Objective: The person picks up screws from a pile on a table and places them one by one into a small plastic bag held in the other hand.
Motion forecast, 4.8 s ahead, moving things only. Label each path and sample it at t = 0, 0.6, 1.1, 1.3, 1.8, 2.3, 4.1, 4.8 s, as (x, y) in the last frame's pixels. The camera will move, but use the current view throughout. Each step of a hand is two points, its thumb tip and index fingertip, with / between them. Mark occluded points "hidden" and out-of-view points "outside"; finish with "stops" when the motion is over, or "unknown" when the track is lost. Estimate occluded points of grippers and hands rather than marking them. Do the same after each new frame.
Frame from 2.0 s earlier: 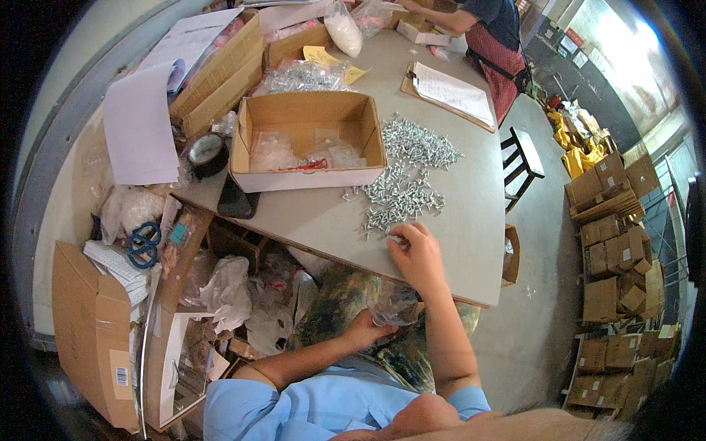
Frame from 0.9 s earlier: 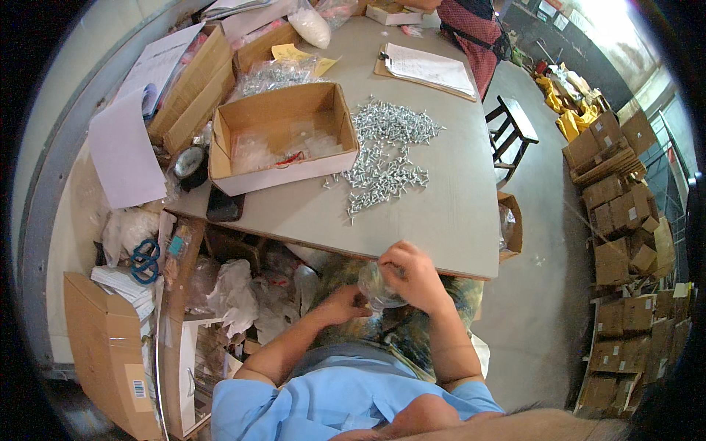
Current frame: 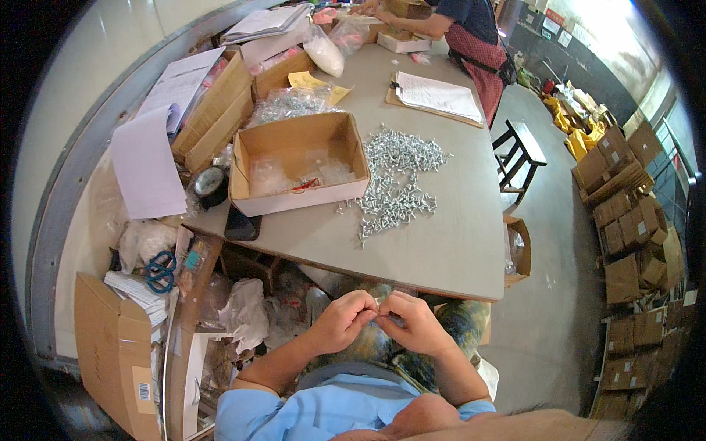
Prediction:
small clear plastic bag: hidden hidden (329, 160) (330, 149) (333, 243) (340, 316) (392, 327) (392, 324)
pinch of silver screws: hidden hidden hidden hidden hidden hidden (406, 236) (397, 288)
left hand: (375, 313)/(371, 310) (334, 148)/(336, 139) (327, 157)/(323, 156) (325, 148)/(323, 147) (336, 235)/(346, 231) (350, 307)/(342, 311) (402, 341)/(404, 327) (404, 338)/(406, 325)
right hand: (381, 321)/(384, 315) (428, 260)/(432, 248) (404, 249)/(397, 219) (406, 260)/(403, 229) (411, 260)/(414, 237) (413, 259)/(414, 241) (410, 240)/(406, 230) (402, 278)/(405, 270)

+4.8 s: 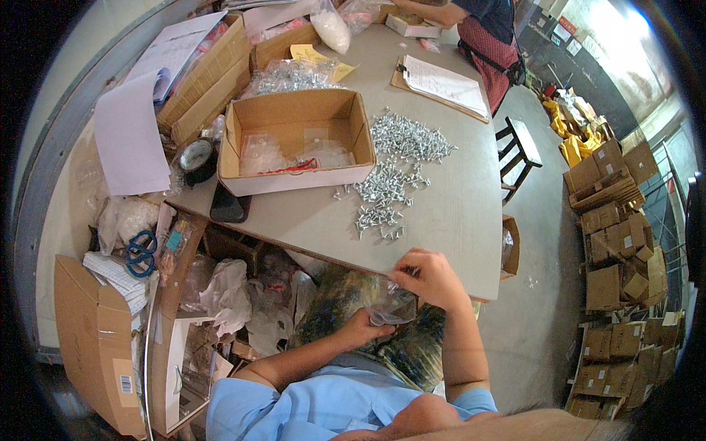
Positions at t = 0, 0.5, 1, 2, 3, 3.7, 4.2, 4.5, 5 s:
small clear plastic bag: (382, 316) (383, 317) (384, 317) (384, 317) (383, 313) (351, 326) (375, 305) (377, 298) hidden
pinch of silver screws: hidden hidden (397, 219) (399, 215) (403, 283) hidden hidden hidden hidden
left hand: (393, 332)/(396, 318) (395, 330)/(397, 314) (396, 332)/(396, 319) (395, 330)/(396, 317) (392, 323)/(389, 310) (361, 358)/(366, 329) (371, 310)/(370, 306) (365, 273)/(360, 268) (295, 153)/(301, 145)
right hand: (399, 272)/(402, 264) (388, 252)/(394, 244) (396, 225)/(399, 211) (398, 220)/(398, 208) (405, 285)/(406, 280) (361, 342)/(359, 331) (382, 318)/(385, 308) (393, 308)/(397, 303) (374, 270)/(373, 243)

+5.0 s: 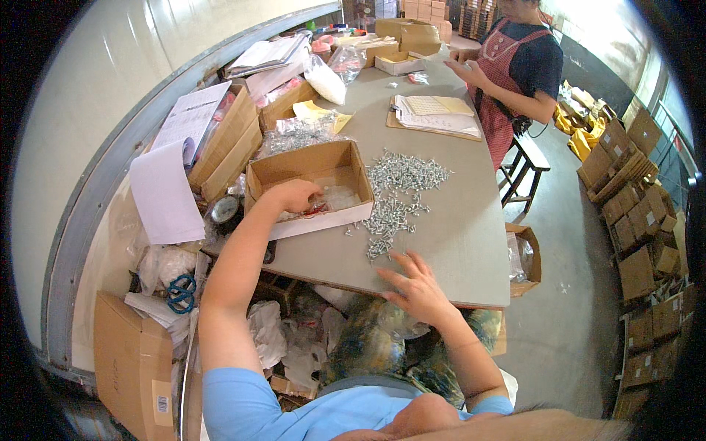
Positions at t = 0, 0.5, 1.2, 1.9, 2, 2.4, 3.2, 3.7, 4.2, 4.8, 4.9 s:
small clear plastic bag: hidden hidden (347, 192) (341, 203) (348, 229) (356, 314) (361, 334) (403, 339) (407, 340) stops
pinch of silver screws: hidden hidden hidden (409, 243) (407, 247) (416, 265) (421, 267) (409, 301) hidden hidden hidden
left hand: (312, 201)/(316, 194) (319, 191)/(316, 183) (340, 193)/(336, 189) (339, 191)/(345, 187) (347, 219)/(353, 209) (348, 300)/(349, 297) (368, 330)/(366, 331) (416, 352)/(415, 339) stops
right hand: (389, 293)/(386, 270) (387, 270)/(394, 240) (401, 265)/(410, 234) (407, 260)/(415, 235) (405, 264)/(410, 241) (420, 278)/(421, 253) (422, 269)/(421, 262) (413, 296)/(413, 288) (406, 293)/(410, 286) (400, 283)/(403, 276) (405, 280)/(407, 274)

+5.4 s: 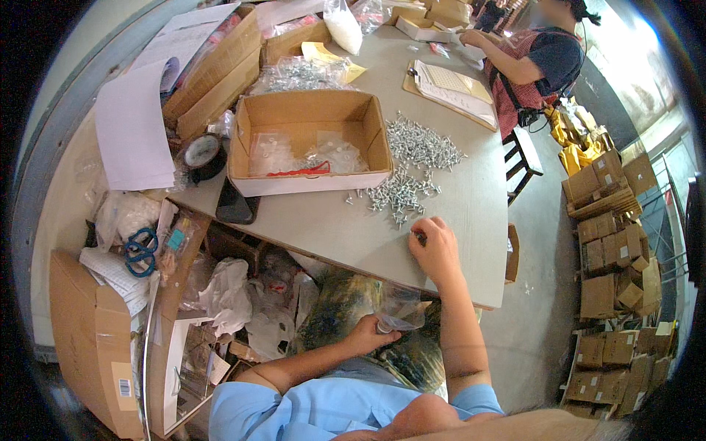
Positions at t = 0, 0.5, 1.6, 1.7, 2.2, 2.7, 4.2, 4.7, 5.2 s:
small clear plastic bag: (388, 324) (387, 323) (362, 324) (356, 326) (382, 313) (382, 302) hidden hidden hidden
small clear plastic bag: hidden hidden hidden hidden hidden hidden (360, 154) (342, 318) (377, 322)
pinch of silver screws: hidden hidden hidden hidden hidden hidden (409, 234) (420, 249) (426, 276)
left hand: (398, 337)/(398, 326) (397, 335)/(397, 324) (359, 344)/(362, 327) (358, 356)/(365, 333) (378, 318)/(372, 314) (371, 274)/(363, 273) (368, 147)/(365, 142) (354, 320)/(347, 319) (391, 336)/(391, 317)
right hand: (413, 237)/(415, 229) (399, 223)/(403, 214) (384, 324)/(381, 314) (369, 342)/(364, 331) (387, 326)/(392, 318) (399, 314)/(404, 307) (408, 252)/(415, 227) (422, 261)/(423, 241) (421, 277)/(422, 271)

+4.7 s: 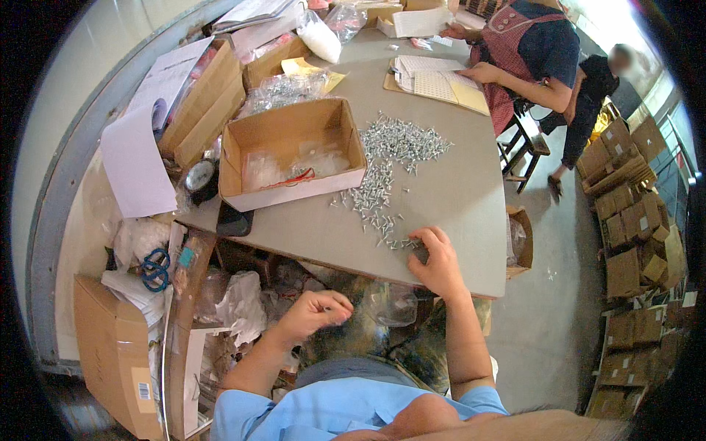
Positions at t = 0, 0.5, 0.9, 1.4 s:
small clear plastic bag: (339, 316) (383, 320) (387, 318) (389, 318)
pinch of silver screws: (411, 243) (420, 270) hidden hidden
left hand: (350, 318)/(344, 318) (397, 333)/(397, 315) (403, 330)/(399, 314) (403, 331)/(401, 313)
right hand: (415, 255)/(414, 235) (415, 271)/(415, 265) (396, 242)/(399, 234) (391, 241)/(394, 233)

